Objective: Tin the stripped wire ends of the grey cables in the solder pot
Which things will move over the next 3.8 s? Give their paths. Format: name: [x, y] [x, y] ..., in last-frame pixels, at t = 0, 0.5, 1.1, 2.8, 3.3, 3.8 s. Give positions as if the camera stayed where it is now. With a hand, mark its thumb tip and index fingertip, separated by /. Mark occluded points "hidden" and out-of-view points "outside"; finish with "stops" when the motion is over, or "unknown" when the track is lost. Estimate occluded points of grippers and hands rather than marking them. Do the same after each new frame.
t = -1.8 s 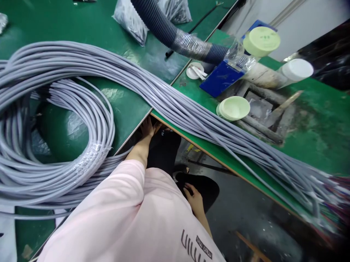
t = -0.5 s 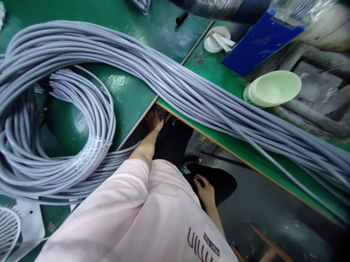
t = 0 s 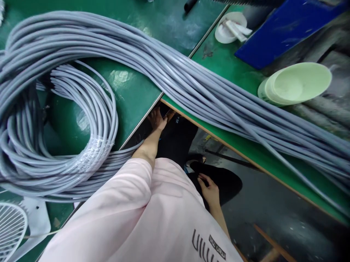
left hand: [165, 116]/[159, 107] [164, 118]/[153, 110] [159, 132]/[154, 124] unknown

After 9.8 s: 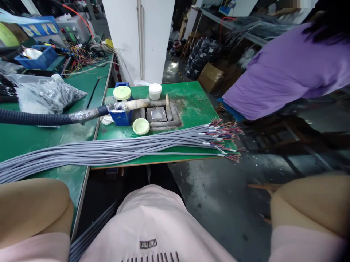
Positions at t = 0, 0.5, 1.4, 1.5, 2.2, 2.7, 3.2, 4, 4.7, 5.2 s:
bundle of grey cables: [112, 151] [117, 150] [120, 150] [119, 150] [115, 152] stops
single grey cable: hidden hidden hidden hidden hidden hidden hidden [182, 158] [199, 164] [170, 193]

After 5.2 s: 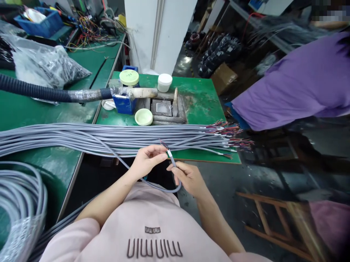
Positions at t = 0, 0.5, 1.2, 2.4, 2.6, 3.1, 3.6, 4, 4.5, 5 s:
single grey cable: [164, 190] [158, 195] [156, 186] [158, 160] [158, 157] [163, 152] [169, 144] [169, 145] [169, 145] [162, 159]
left hand: [168, 156]/[167, 152] [165, 153]/[160, 153] [155, 145]/[154, 146] [121, 142]/[122, 139] stops
right hand: [172, 167]/[167, 171] [165, 161]/[162, 167] [165, 157]/[155, 148] [147, 117]/[144, 116] [147, 117]/[144, 117] [150, 111]/[147, 111] [166, 106]/[164, 106] [165, 108]/[164, 107] [165, 108]/[163, 108] [165, 120]/[160, 116]

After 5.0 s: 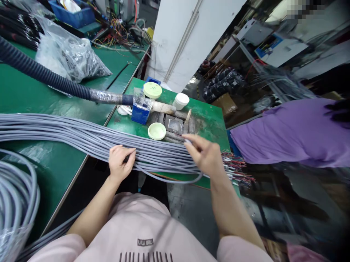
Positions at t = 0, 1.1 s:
single grey cable: [175, 182] [172, 205]
left hand: [134, 152]/[135, 151] [181, 176]/[178, 175]
right hand: [185, 143]/[180, 137] [180, 182]/[177, 170]

